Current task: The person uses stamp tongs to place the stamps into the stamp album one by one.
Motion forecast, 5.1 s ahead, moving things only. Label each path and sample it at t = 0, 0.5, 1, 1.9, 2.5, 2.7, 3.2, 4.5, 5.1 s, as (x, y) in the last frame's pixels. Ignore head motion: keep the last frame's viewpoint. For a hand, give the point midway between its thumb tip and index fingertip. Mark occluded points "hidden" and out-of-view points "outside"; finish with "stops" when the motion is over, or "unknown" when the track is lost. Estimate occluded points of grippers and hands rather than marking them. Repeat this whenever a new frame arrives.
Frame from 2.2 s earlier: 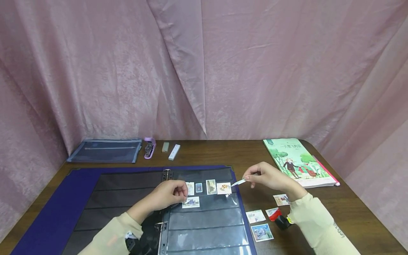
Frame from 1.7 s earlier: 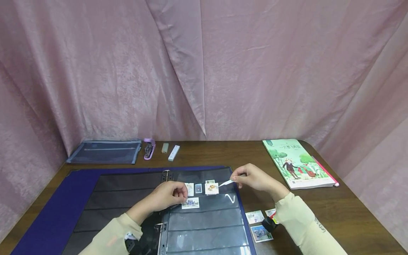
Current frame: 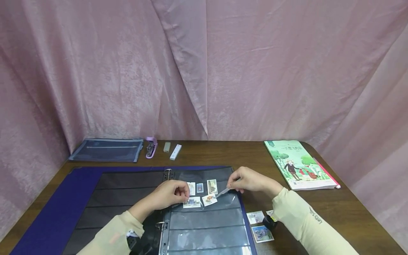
metal stamp tongs: (225, 191) (224, 190) (224, 186) (223, 189) (225, 188) (226, 187) (237, 187) (276, 206) (277, 208)
right hand: (226, 187) (226, 185) (226, 183) (223, 184) (226, 185) (227, 184) (240, 185) (278, 204) (280, 205)

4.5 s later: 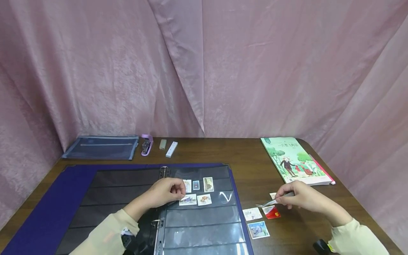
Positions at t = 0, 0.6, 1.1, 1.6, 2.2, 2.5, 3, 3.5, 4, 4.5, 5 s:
metal stamp tongs: (272, 203) (273, 204) (277, 207) (274, 207) (271, 208) (273, 206) (272, 206) (270, 199) (262, 190) (252, 181) (244, 177)
wide white stamp with faint drawing: (252, 214) (252, 214) (252, 214) (252, 214) (252, 214) (254, 212) (253, 213) (250, 205) (243, 197) (232, 186) (225, 183)
right hand: (275, 200) (276, 202) (278, 205) (275, 206) (272, 206) (274, 204) (276, 203) (273, 197) (266, 189) (255, 180) (246, 176)

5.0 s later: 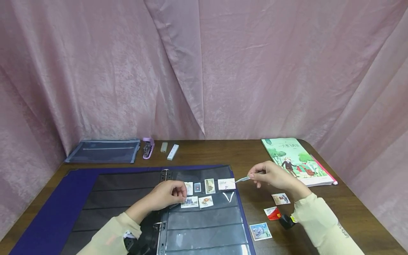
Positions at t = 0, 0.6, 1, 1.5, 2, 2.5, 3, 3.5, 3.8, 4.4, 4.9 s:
metal stamp tongs: (245, 178) (240, 180) (238, 180) (239, 183) (239, 185) (239, 185) (238, 182) (239, 184) (239, 182) stops
wide white stamp with faint drawing: (226, 184) (222, 187) (221, 187) (221, 192) (221, 195) stops
right hand: (247, 177) (242, 178) (240, 179) (240, 181) (239, 183) (241, 182) (239, 180) (239, 181) (240, 180) stops

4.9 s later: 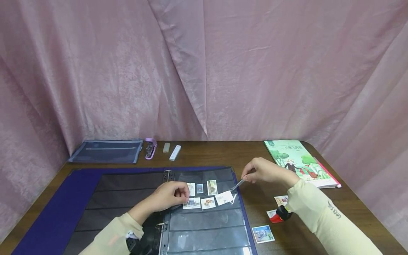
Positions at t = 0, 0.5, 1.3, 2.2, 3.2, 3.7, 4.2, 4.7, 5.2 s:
metal stamp tongs: (241, 182) (240, 182) (242, 184) (246, 187) (271, 205) (281, 215) (286, 220) (286, 222) (284, 223)
left hand: (186, 198) (186, 198) (186, 199) (186, 199) (186, 218) stops
right hand: (241, 179) (239, 179) (243, 180) (248, 185) (275, 204) (284, 213) (290, 217) (289, 219) (287, 221)

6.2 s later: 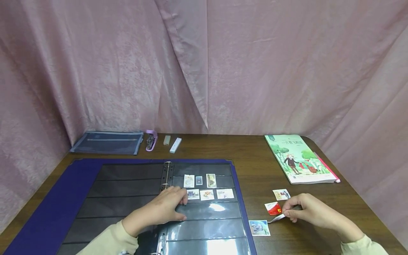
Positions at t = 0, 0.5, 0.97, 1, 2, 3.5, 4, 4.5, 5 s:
metal stamp tongs: (280, 217) (284, 211) (276, 201) (274, 200) (236, 190) (215, 195) (212, 198) stops
large blue picture stamp: (259, 228) (261, 222) (253, 211) (251, 210) (213, 200) (193, 206) (192, 209) (192, 212) (192, 213)
left hand: (184, 211) (184, 204) stops
right hand: (283, 214) (287, 209) (279, 199) (278, 198) (238, 189) (216, 193) (214, 195) stops

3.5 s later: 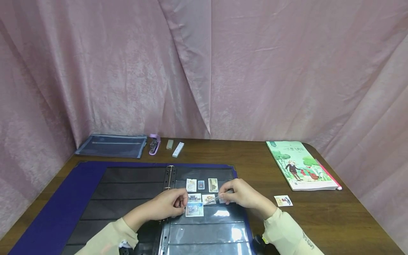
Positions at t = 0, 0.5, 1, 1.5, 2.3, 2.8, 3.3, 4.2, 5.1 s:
metal stamp tongs: (217, 198) (214, 202) (214, 202) (214, 203) (219, 193) (235, 190) (252, 192) (283, 200) (296, 205)
right hand: (218, 196) (216, 199) (215, 199) (215, 200) (221, 191) (240, 188) (257, 191) (287, 198) (299, 203)

